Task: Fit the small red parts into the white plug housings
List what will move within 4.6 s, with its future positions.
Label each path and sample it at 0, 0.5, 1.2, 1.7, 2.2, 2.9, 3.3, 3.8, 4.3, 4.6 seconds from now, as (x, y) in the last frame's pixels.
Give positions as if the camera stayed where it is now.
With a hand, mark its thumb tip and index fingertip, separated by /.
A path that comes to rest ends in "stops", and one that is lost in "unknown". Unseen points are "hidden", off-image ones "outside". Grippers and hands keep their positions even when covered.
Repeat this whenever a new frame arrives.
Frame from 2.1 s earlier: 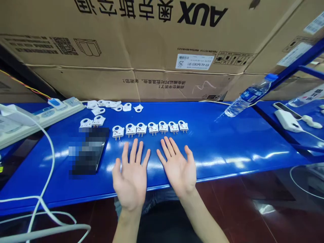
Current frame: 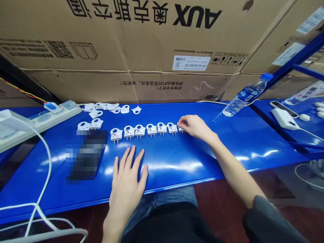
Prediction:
right hand: (180, 124)/(179, 126) (182, 123)/(179, 125) (181, 125)/(179, 127) (181, 123)/(179, 126) (171, 130)/(170, 133) (171, 124)/(170, 126) (171, 124)/(169, 125) (168, 127)/(166, 130) (170, 137)/(166, 141) (167, 131)/(162, 132)

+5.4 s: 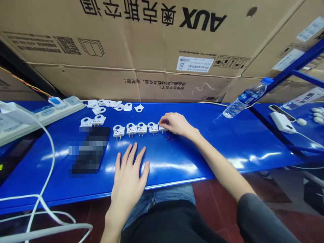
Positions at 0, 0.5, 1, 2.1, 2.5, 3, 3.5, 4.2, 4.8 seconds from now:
right hand: (161, 124)/(160, 125) (164, 123)/(162, 125) (161, 125)/(159, 126) (161, 133)/(160, 136) (145, 125)/(143, 125) (140, 125)/(139, 127) (164, 136)/(162, 139) (131, 125)/(130, 126) (138, 125)/(135, 127)

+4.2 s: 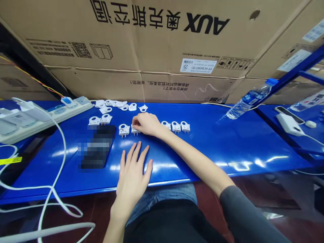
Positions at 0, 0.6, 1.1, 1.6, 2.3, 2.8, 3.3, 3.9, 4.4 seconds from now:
left hand: (150, 160)/(148, 146) (150, 160)/(148, 146) (151, 159)/(148, 146) (150, 159)/(148, 146) (150, 160)/(148, 146) (150, 159)/(148, 145) (152, 159)/(150, 144) (155, 156)/(152, 142) (156, 157)/(155, 142)
right hand: (136, 124)/(134, 125) (142, 124)/(140, 126) (150, 124)/(149, 126) (123, 126)/(120, 127) (126, 121)/(124, 124) (168, 132)/(166, 135) (173, 155)/(177, 140) (160, 153)/(164, 137) (161, 158)/(165, 141)

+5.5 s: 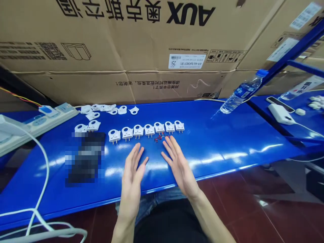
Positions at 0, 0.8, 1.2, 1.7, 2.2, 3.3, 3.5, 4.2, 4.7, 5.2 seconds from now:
white plug housing: (179, 126) (179, 126) (179, 126) (179, 126) (180, 138) (160, 155) stops
bunch of small red wired parts: (159, 138) (158, 139) (152, 144) (150, 146) stops
left hand: (140, 161)/(137, 144) (148, 165)/(144, 149) (148, 165)/(144, 148) (148, 165)/(144, 148) (148, 165)/(143, 148) (158, 164)/(159, 159) (159, 165)/(159, 159) (156, 164)/(159, 159) (156, 163)/(157, 159) (157, 164)/(158, 155)
right hand: (180, 150)/(170, 134) (159, 153)/(158, 137) (159, 157)/(153, 143) (165, 148)/(158, 134) (180, 144)/(176, 133) (162, 144)/(159, 146) (164, 144)/(160, 146) (164, 151)/(161, 152) (161, 154)/(156, 153) (165, 152)/(158, 148)

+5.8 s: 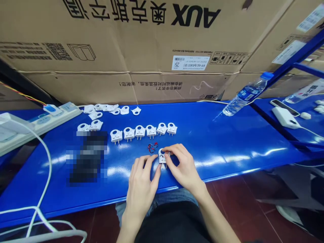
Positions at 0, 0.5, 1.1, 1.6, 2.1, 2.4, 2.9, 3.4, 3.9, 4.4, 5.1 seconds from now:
white plug housing: (163, 157) (178, 150) (180, 129) stops
white plug housing: (172, 128) (172, 128) (172, 128) (172, 128) (161, 157) stops
right hand: (167, 154)/(162, 152) (181, 155)/(179, 153) (184, 131)/(183, 130) (178, 134)/(175, 128) (167, 160)/(166, 158) (163, 146)/(156, 144) (164, 144)/(163, 146) (162, 153)/(162, 156) (161, 153)/(162, 157) (161, 154)/(162, 158) (164, 157)/(163, 157)

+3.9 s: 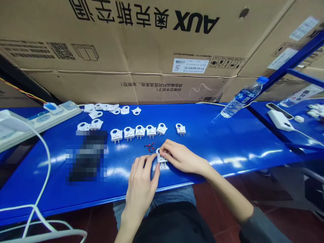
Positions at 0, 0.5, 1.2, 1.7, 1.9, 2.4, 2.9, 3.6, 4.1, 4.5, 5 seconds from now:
white plug housing: (161, 156) (161, 156) (161, 156) (169, 145) (171, 136) (170, 129) stops
white plug housing: (161, 128) (161, 128) (161, 128) (161, 128) (161, 128) (161, 128) (161, 143) (161, 155) stops
right hand: (161, 152)/(161, 156) (161, 153)/(162, 157) (163, 156)/(162, 156) (174, 149)/(173, 148) (175, 139)/(175, 138) (173, 131)/(172, 128) (161, 147)/(163, 147) (155, 149)/(152, 148) (153, 148)/(153, 150) (155, 147)/(154, 149) (159, 142)/(160, 144)

